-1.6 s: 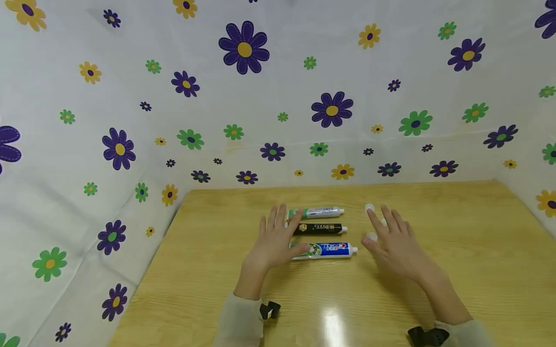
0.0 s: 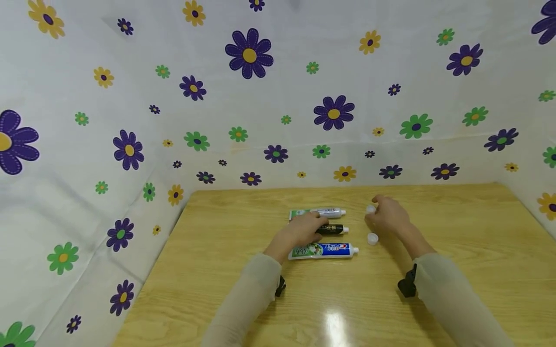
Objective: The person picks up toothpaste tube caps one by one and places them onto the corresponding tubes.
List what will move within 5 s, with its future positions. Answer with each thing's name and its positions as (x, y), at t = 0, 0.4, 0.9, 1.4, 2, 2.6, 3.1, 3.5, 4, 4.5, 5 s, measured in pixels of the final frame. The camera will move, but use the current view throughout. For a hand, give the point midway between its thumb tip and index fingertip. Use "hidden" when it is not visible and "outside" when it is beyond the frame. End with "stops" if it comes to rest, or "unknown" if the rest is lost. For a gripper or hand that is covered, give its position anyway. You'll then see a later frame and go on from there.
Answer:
black toothpaste tube: (321, 229) (322, 231) (322, 222) (316, 217) (313, 222) (312, 220) (316, 224) (319, 228) (320, 232) (326, 235) (327, 236)
large white toothpaste cap: (370, 210) (370, 210) (375, 204) (377, 204) (372, 208) (371, 216) (373, 219) (369, 219) (364, 223) (364, 226) (360, 230)
left hand: (315, 227) (315, 229) (315, 220) (308, 216) (303, 219) (306, 217) (313, 219) (316, 223) (318, 226) (324, 230) (324, 232)
right hand: (356, 206) (355, 209) (359, 202) (358, 201) (355, 205) (353, 212) (356, 214) (352, 217) (349, 221) (348, 226) (344, 229)

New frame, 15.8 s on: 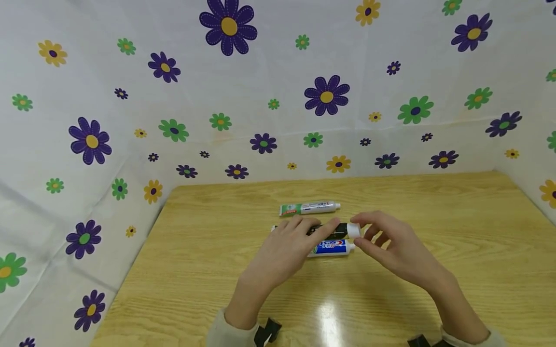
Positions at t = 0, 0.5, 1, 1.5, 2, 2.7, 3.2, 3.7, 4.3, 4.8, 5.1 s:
black toothpaste tube: (316, 230) (316, 231) (315, 231) (312, 229) (317, 227) (324, 225) (326, 216) (329, 207) (327, 207) (324, 213) (323, 228)
large white toothpaste cap: (354, 230) (354, 233) (352, 233) (350, 229) (357, 226) (369, 220) (375, 213) (377, 206) (371, 207) (366, 213) (366, 226)
left hand: (313, 229) (312, 229) (311, 228) (310, 227) (303, 225) (284, 224) (285, 217) (286, 206) (287, 206) (286, 209) (288, 224)
right hand: (340, 230) (338, 232) (336, 231) (335, 229) (342, 225) (353, 219) (357, 211) (361, 202) (358, 201) (354, 206) (350, 222)

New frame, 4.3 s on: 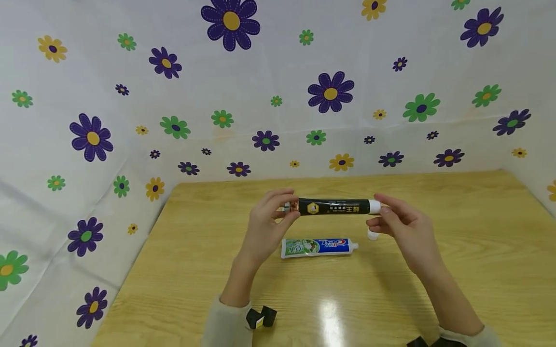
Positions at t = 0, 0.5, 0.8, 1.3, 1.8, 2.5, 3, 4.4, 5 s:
black toothpaste tube: (330, 206) (327, 212) (325, 227) (336, 248) (339, 254) (340, 270) stops
large white toothpaste cap: (374, 206) (369, 212) (369, 226) (377, 248) (381, 253) (380, 268) stops
left hand: (290, 205) (289, 208) (290, 223) (301, 242) (304, 249) (303, 265) (305, 262) (310, 240) (313, 241)
right hand: (362, 200) (357, 205) (353, 221) (362, 245) (364, 251) (361, 267) (360, 267) (376, 209) (371, 204)

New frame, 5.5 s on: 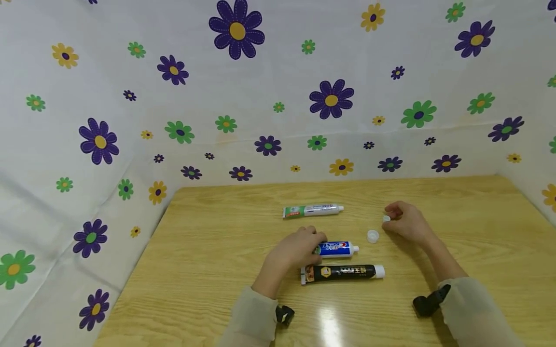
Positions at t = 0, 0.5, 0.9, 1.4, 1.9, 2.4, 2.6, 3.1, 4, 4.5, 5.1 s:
blue and green toothpaste tube: (322, 250) (319, 247) (316, 237) (316, 229) (319, 228) stops
small white toothpaste cap: (387, 219) (385, 219) (386, 219) (381, 216) (384, 214) (371, 224) (369, 226) (368, 226) (366, 226) (364, 223) (363, 223)
left hand: (313, 245) (310, 242) (307, 234) (307, 227) (309, 225) (307, 229) (309, 230) (314, 229) stops
right hand: (368, 215) (367, 218) (367, 218) (362, 215) (363, 213) (350, 224) stops

